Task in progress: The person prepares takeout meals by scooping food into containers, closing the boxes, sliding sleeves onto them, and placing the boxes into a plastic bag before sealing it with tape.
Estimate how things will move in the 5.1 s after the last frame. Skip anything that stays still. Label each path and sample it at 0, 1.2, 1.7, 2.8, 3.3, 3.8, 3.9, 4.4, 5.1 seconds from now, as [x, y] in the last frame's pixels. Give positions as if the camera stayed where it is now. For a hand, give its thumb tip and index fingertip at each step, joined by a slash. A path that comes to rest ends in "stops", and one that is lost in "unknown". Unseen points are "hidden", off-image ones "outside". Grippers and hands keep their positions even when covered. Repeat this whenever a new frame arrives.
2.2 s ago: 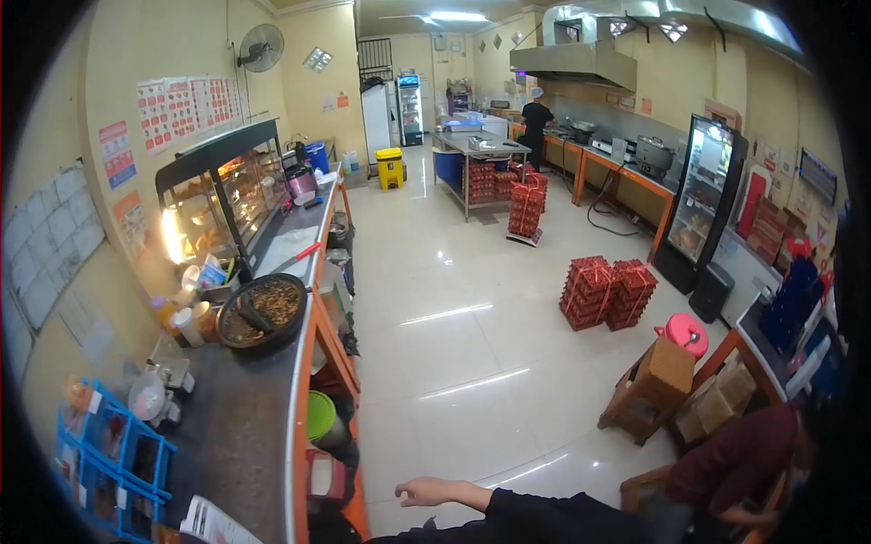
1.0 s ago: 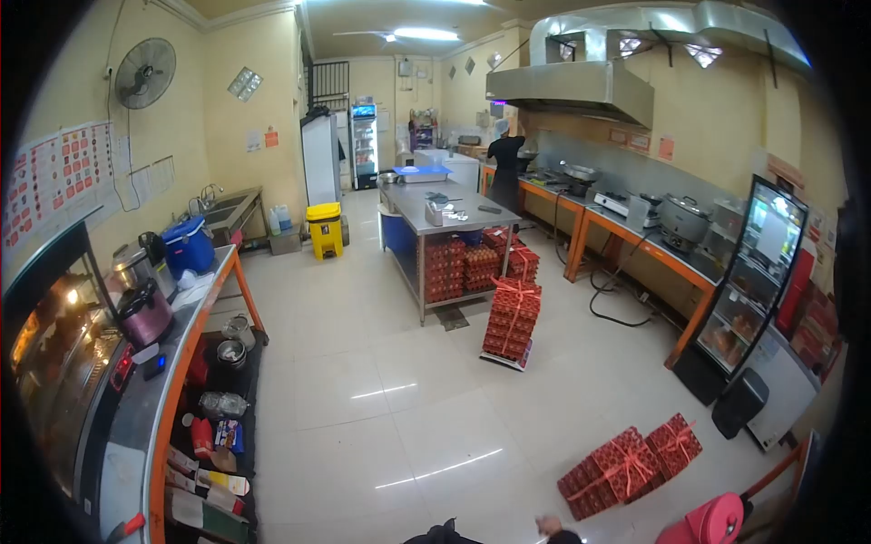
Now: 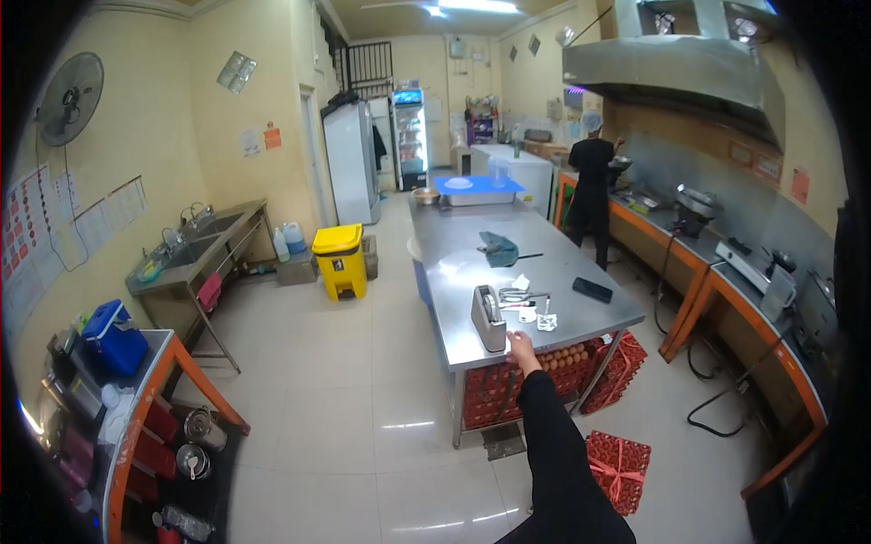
left hand: outside/[376, 542] [401, 534]/[385, 524] [402, 538]/[386, 528] unknown
right hand: [505, 331]/[511, 334] [499, 317]/[514, 310] [502, 325]/[521, 322] outside unknown

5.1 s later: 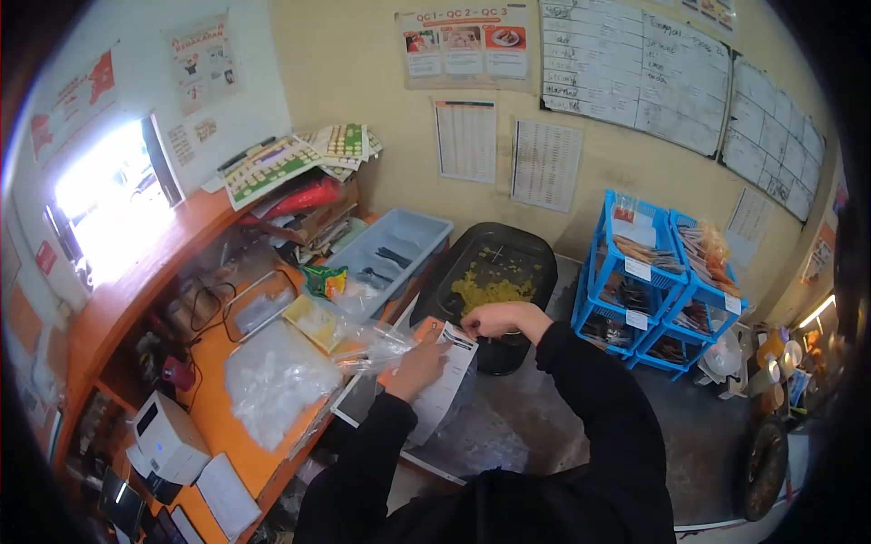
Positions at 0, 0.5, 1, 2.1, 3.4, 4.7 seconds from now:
small curled white paper slip: [576, 375] [576, 375] [576, 375] [576, 375] [575, 376] [470, 396]
left hand: [444, 361]/[451, 344] [452, 354]/[452, 340] [453, 356]/[452, 341] [403, 427]/[401, 423] [412, 421]/[405, 388] [442, 420]/[445, 399]
right hand: [484, 332]/[476, 337] [465, 336]/[467, 329] [465, 337]/[471, 341] [385, 398]/[415, 361] [578, 375]/[604, 375] [479, 397]/[503, 387]

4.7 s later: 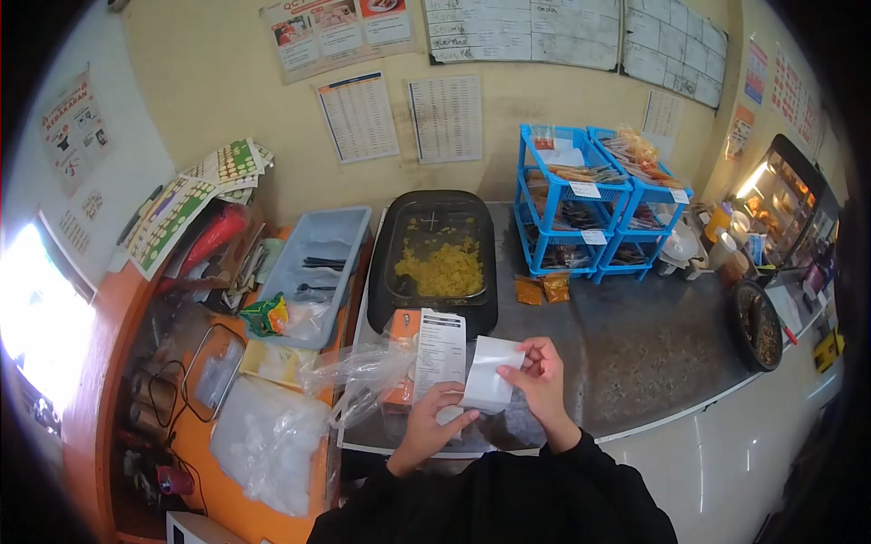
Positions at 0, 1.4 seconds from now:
small curled white paper slip: [491, 374] [461, 430]
left hand: [474, 410]/[465, 389] [452, 430]/[443, 392]
right hand: [501, 371]/[520, 350] [464, 419]/[458, 416]

